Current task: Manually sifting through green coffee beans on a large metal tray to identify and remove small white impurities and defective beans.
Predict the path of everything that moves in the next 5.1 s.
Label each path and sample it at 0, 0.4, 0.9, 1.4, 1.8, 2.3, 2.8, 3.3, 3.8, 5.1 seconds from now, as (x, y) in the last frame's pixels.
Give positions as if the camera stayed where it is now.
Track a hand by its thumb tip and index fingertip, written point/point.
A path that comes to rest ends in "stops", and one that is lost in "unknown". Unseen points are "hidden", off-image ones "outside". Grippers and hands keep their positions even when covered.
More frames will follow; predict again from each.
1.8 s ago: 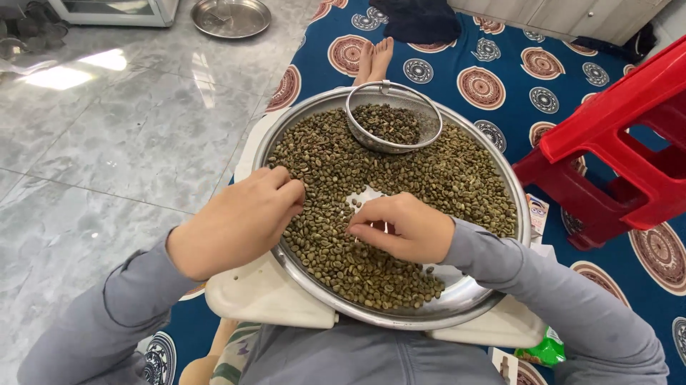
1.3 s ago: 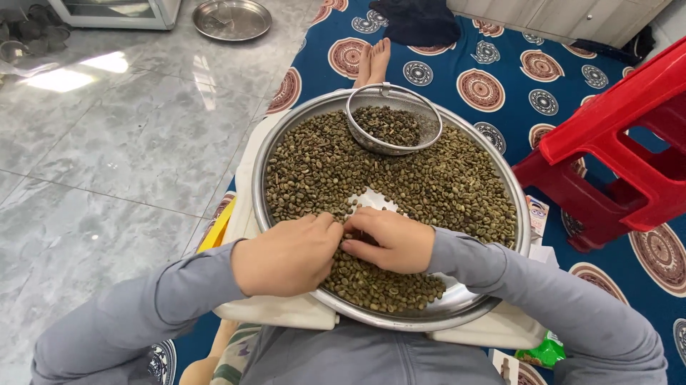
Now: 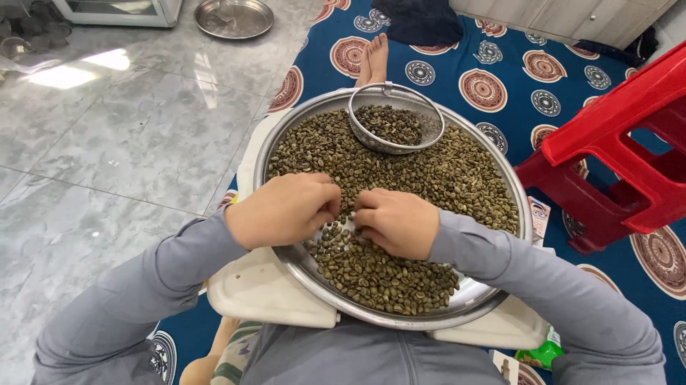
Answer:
left hand: (328, 214)/(327, 212) (325, 243)/(322, 244) (325, 237)/(315, 235) (310, 206)/(316, 209) (323, 220)/(323, 223) (328, 204)/(331, 204) (325, 184)/(338, 200) (345, 210)/(339, 216) (346, 204)/(344, 197) (339, 205)/(327, 219)
right hand: (361, 232)/(362, 225) (377, 216)/(376, 216) (342, 212)/(341, 213) (328, 215)/(335, 214) (360, 194)/(355, 195) (363, 206)/(358, 206) (362, 195)/(356, 195) (393, 162)/(380, 164) (369, 198)/(360, 196) (355, 213)/(356, 208)

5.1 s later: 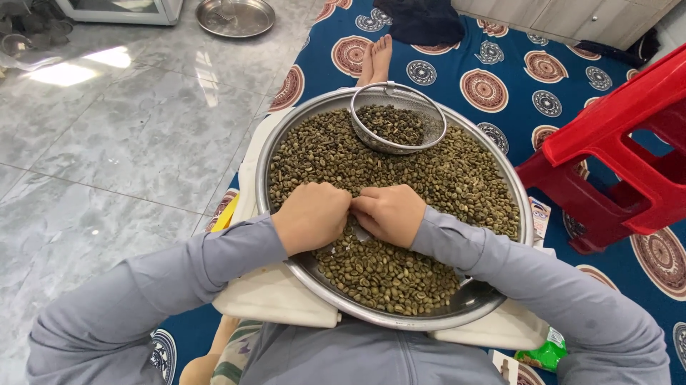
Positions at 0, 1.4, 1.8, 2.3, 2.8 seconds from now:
left hand: (340, 204)/(328, 218) (343, 199)/(331, 212) (347, 210)/(340, 198) (378, 106)/(389, 37) (399, 101)/(394, 99)
right hand: (356, 212)/(358, 207) (398, 138)/(389, 144) (442, 92)/(434, 85) (400, 146)/(391, 141) (393, 205)/(386, 202)

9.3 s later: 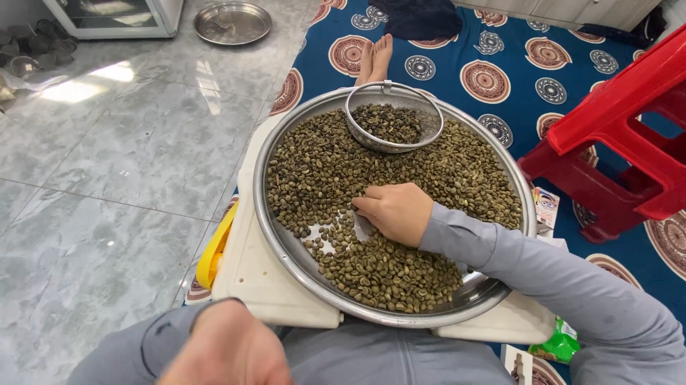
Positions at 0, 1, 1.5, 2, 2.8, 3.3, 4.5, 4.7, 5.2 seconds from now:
left hand: (295, 337)/(277, 340) (314, 220)/(303, 229) (315, 213)/(311, 214) (301, 145)/(307, 150) (304, 158)/(311, 170) (300, 236)/(297, 235) (304, 241)/(300, 242) (308, 241)/(302, 241) (299, 190)/(301, 200)
right hand: (363, 211)/(360, 203) (381, 179)/(378, 190) (375, 193)/(367, 198) (364, 204)/(362, 201) (340, 195)/(345, 206) (335, 236)/(337, 235) (346, 227)/(331, 224) (348, 231)/(335, 228) (333, 221)/(326, 220)

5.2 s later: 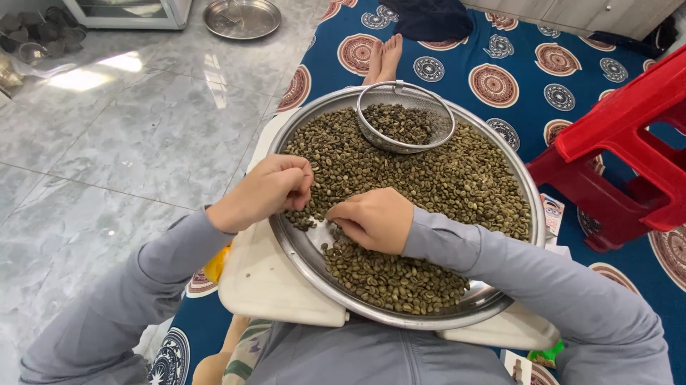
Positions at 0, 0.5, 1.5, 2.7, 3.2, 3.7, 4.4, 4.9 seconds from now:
left hand: (307, 187)/(308, 197) (307, 225)/(308, 226) (301, 192)/(309, 202) (291, 222)/(290, 219) (294, 225)/(297, 222) (300, 235)/(303, 226) (303, 221)/(301, 226) (299, 163)/(302, 175)
right hand: (339, 219)/(332, 217) (331, 225)/(325, 217) (329, 200)/(326, 205) (327, 224)/(321, 218) (340, 192)/(335, 200) (349, 196)/(336, 209) (340, 197)/(330, 208) (322, 206)/(317, 196)

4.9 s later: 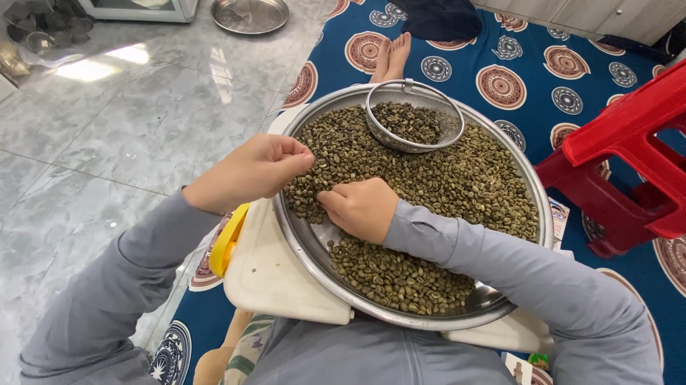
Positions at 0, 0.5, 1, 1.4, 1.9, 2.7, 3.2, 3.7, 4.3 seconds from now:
small bunch of defective coffee beans: hidden hidden hidden hidden hidden (344, 199) (367, 189) (354, 197) hidden
left hand: (305, 160)/(308, 173) (287, 164)/(295, 170) (280, 199)/(283, 210) (288, 199)/(287, 207) (293, 164)/(292, 174) (290, 207)/(282, 214) (300, 197)/(296, 199) (296, 201)/(289, 210) (308, 186)/(302, 188)
right hand: (327, 203)/(321, 194) (328, 202)/(328, 197) (337, 180)/(335, 189) (326, 210)/(317, 209) (315, 212)/(313, 204) (348, 195)/(344, 201) (362, 181)/(353, 185) (343, 200)/(335, 198) (331, 204)/(337, 203)

